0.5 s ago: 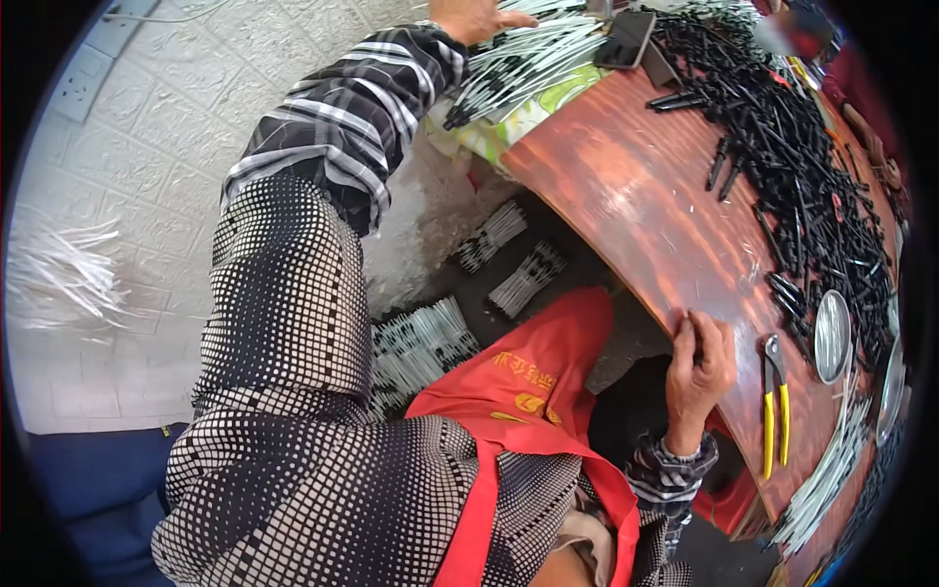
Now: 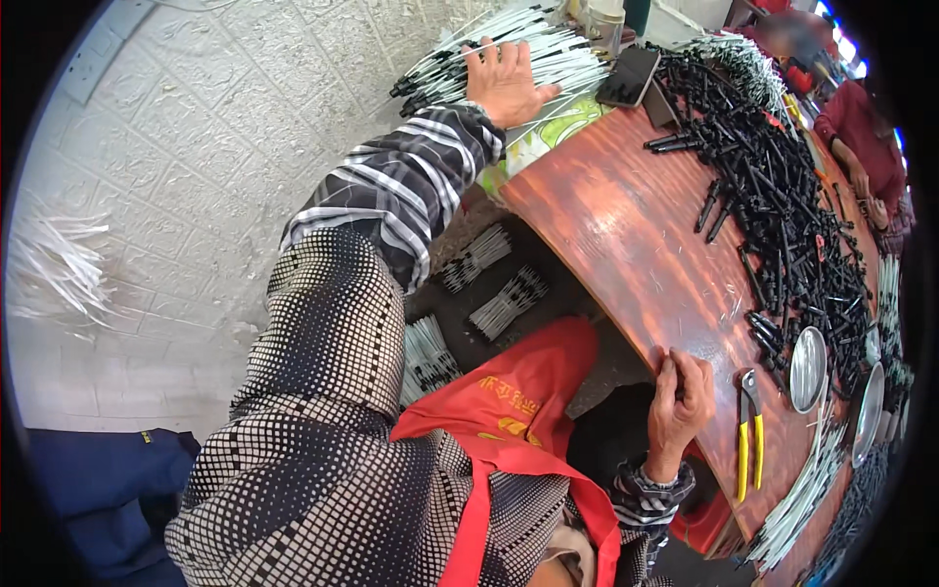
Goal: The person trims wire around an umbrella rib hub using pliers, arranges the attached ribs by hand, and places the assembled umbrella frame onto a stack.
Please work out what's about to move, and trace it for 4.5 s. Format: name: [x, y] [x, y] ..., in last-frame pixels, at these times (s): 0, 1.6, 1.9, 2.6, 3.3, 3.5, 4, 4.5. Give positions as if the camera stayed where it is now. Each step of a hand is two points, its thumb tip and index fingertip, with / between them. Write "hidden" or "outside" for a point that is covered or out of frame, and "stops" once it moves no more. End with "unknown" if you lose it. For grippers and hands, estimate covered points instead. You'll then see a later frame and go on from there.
left hand: [553, 85]/[524, 53] [404, 104]/[394, 107] [413, 145]/[394, 125] [662, 325]/[693, 302] unknown
right hand: [674, 364]/[677, 354] [683, 366]/[684, 356] [679, 358]/[681, 349] [789, 494]/[791, 490] unknown

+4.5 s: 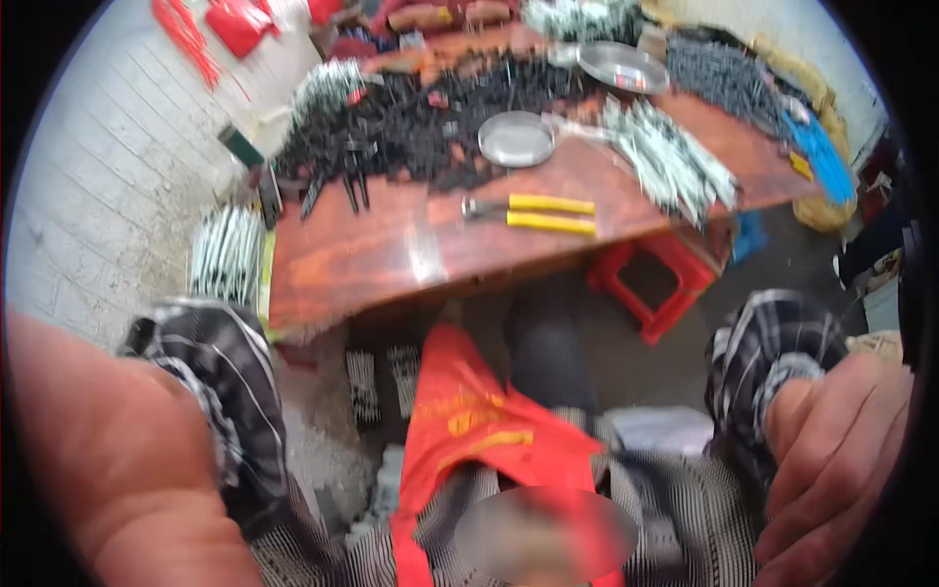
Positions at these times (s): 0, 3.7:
left hand: [42, 402]/[46, 195] [187, 414]/[195, 417]

